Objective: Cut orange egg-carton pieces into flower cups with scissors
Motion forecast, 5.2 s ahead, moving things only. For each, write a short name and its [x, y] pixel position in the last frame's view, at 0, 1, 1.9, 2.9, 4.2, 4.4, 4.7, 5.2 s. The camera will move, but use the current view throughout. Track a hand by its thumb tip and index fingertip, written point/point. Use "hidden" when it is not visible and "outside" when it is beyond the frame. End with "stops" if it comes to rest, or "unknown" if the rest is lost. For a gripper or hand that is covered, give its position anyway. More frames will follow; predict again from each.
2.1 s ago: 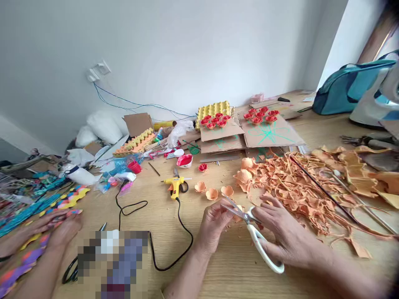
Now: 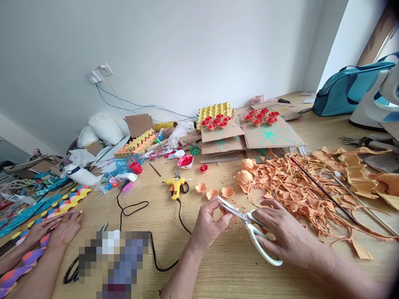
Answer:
white-handled scissors: [251, 224] [256, 209] [262, 206] [258, 216] [253, 226] stops
orange egg-carton flower cup: [224, 213] [242, 227] [243, 219] [242, 215] [223, 202] [223, 203] [223, 204] [227, 208]
left hand: [232, 214]/[232, 217] [249, 225]/[246, 207] [253, 230]/[245, 200] [251, 224]/[244, 204] [230, 208]/[221, 192] [230, 208]/[221, 192] [231, 210]/[222, 196] [238, 213]/[227, 200]
right hand: [251, 234]/[260, 235] [247, 225]/[248, 217] [250, 222]/[253, 214] [254, 222]/[259, 226] [245, 233]/[256, 241] [246, 234]/[256, 241] [246, 235]/[256, 242] [246, 236]/[251, 240]

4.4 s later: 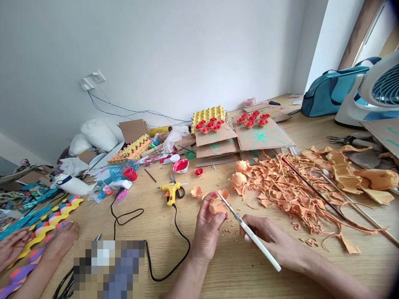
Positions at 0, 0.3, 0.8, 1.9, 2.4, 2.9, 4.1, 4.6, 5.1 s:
white-handled scissors: [247, 229] [247, 230] [247, 231] [248, 231] [249, 231] [249, 232] [259, 207] stops
orange egg-carton flower cup: [218, 207] [217, 208] [221, 211] [223, 211] [220, 208] [218, 207] [239, 223] [237, 217] [238, 219]
left hand: [224, 212]/[216, 196] [225, 213]/[217, 200] [231, 216]/[221, 204] [230, 217]/[222, 203] [226, 215]/[218, 200] [221, 212]/[214, 198] [230, 213]/[232, 206] [230, 216]/[229, 203] [234, 220]/[233, 207]
right hand: [240, 237]/[250, 243] [241, 238]/[251, 244] [241, 238]/[246, 243] [241, 239]/[251, 242] [242, 240]/[253, 244] [242, 237]/[254, 244] [247, 225]/[248, 215] [247, 220]/[247, 212] [248, 221]/[247, 214]

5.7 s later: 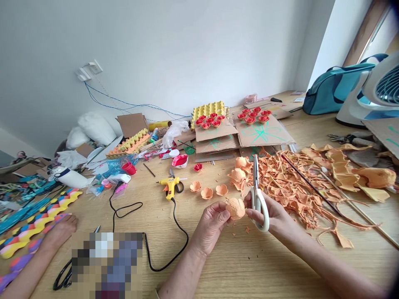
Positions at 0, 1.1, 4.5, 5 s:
white-handled scissors: [258, 199] [250, 214] [256, 210] [257, 208]
orange egg-carton flower cup: [235, 208] [199, 209] hidden hidden
orange egg-carton flower cup: [221, 190] [221, 190] [221, 190] [204, 187]
left hand: [230, 212]/[230, 213] [205, 214]/[202, 200] [210, 203]/[211, 196] [203, 196]/[206, 196]
right hand: [246, 210]/[247, 204] [250, 224]/[258, 229] [257, 218]/[257, 212] [257, 216]/[261, 214]

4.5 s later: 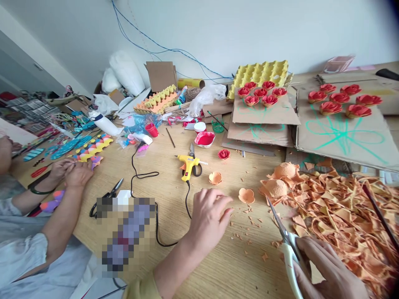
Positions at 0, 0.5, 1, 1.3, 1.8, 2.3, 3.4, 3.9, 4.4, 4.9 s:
white-handled scissors: [288, 247] [294, 249] [289, 250] [289, 251] [284, 250] [306, 263] [325, 291] [284, 269] [248, 249] [215, 231]
orange egg-carton flower cup: [247, 196] [228, 190] [214, 207] [215, 206] [216, 206] [208, 191] stops
small orange carton clippings: [248, 226] [248, 226] [248, 226] [248, 226] [248, 226] [248, 226] [274, 245] [285, 265] [299, 268] outside
left hand: [229, 209]/[233, 202] [223, 199]/[227, 200] [210, 217]/[214, 220] [211, 215]/[214, 218] [217, 215]/[221, 197] [209, 198]/[211, 184] [287, 265]/[258, 214] [247, 236]/[238, 205] [303, 271]/[306, 242] [208, 203]/[216, 208]
right hand: [287, 259]/[289, 249] [290, 260]/[296, 258] [286, 262]/[293, 265] [287, 263]/[294, 266] [280, 263]/[290, 272] [314, 255]/[283, 270] outside unknown

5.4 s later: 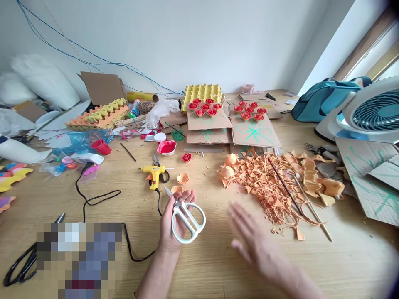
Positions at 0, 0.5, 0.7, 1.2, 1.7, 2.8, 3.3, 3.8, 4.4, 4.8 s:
white-handled scissors: [183, 214] [208, 219] [226, 215] [251, 196] [247, 200] [240, 208] stops
rough orange egg-carton piece: [226, 173] [226, 173] [226, 173] [228, 173] [217, 182] [215, 194] [212, 191] [206, 190] [213, 193] [212, 194]
left hand: [173, 195]/[180, 197] [201, 197]/[210, 203] [220, 192]/[231, 196] [232, 179]/[234, 165] [221, 187]/[218, 176] [216, 200]/[211, 190] [202, 190]/[208, 185] [197, 187]/[206, 186] [206, 197]/[208, 186] [216, 203]/[212, 187]
right hand: [233, 240]/[229, 211] [224, 232]/[218, 223] [225, 223]/[222, 215] [248, 205]/[245, 194] [246, 210]/[241, 201] [239, 217]/[234, 209] [235, 216]/[232, 213] [232, 219]/[231, 220] [234, 221]/[231, 218] [236, 218]/[232, 214]

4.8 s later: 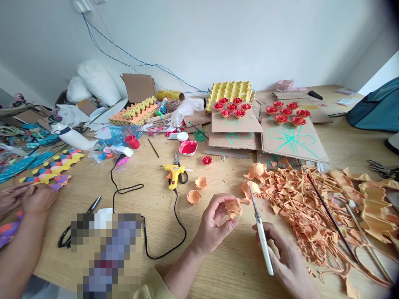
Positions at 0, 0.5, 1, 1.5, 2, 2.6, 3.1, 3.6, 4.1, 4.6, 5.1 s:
white-handled scissors: [261, 230] [259, 235] [249, 238] [254, 234] [254, 234] [250, 236] [252, 234] [250, 236] [249, 234] [251, 231] [253, 234]
rough orange egg-carton piece: [233, 208] [223, 212] [224, 215] [233, 207] [239, 208] [229, 205] [215, 200] [223, 207] [222, 211] [228, 214] [235, 219]
left hand: [238, 222]/[234, 201] [211, 198]/[225, 201] [214, 200]/[222, 205] [220, 207]/[230, 196] [234, 219]/[232, 199] [223, 210]/[223, 195] [206, 196]/[211, 191] [214, 201]/[219, 199] [216, 204]/[221, 201] [222, 207]/[229, 203] [228, 213]/[232, 207]
right hand: [259, 243]/[254, 234] [256, 246]/[253, 238] [247, 251]/[252, 249] [251, 244]/[253, 248] [250, 245]/[251, 245] [248, 247]/[249, 247] [249, 246]/[251, 245] [248, 247]/[250, 247] [250, 247]/[254, 235] [252, 245]/[254, 232] [250, 247]/[257, 242]

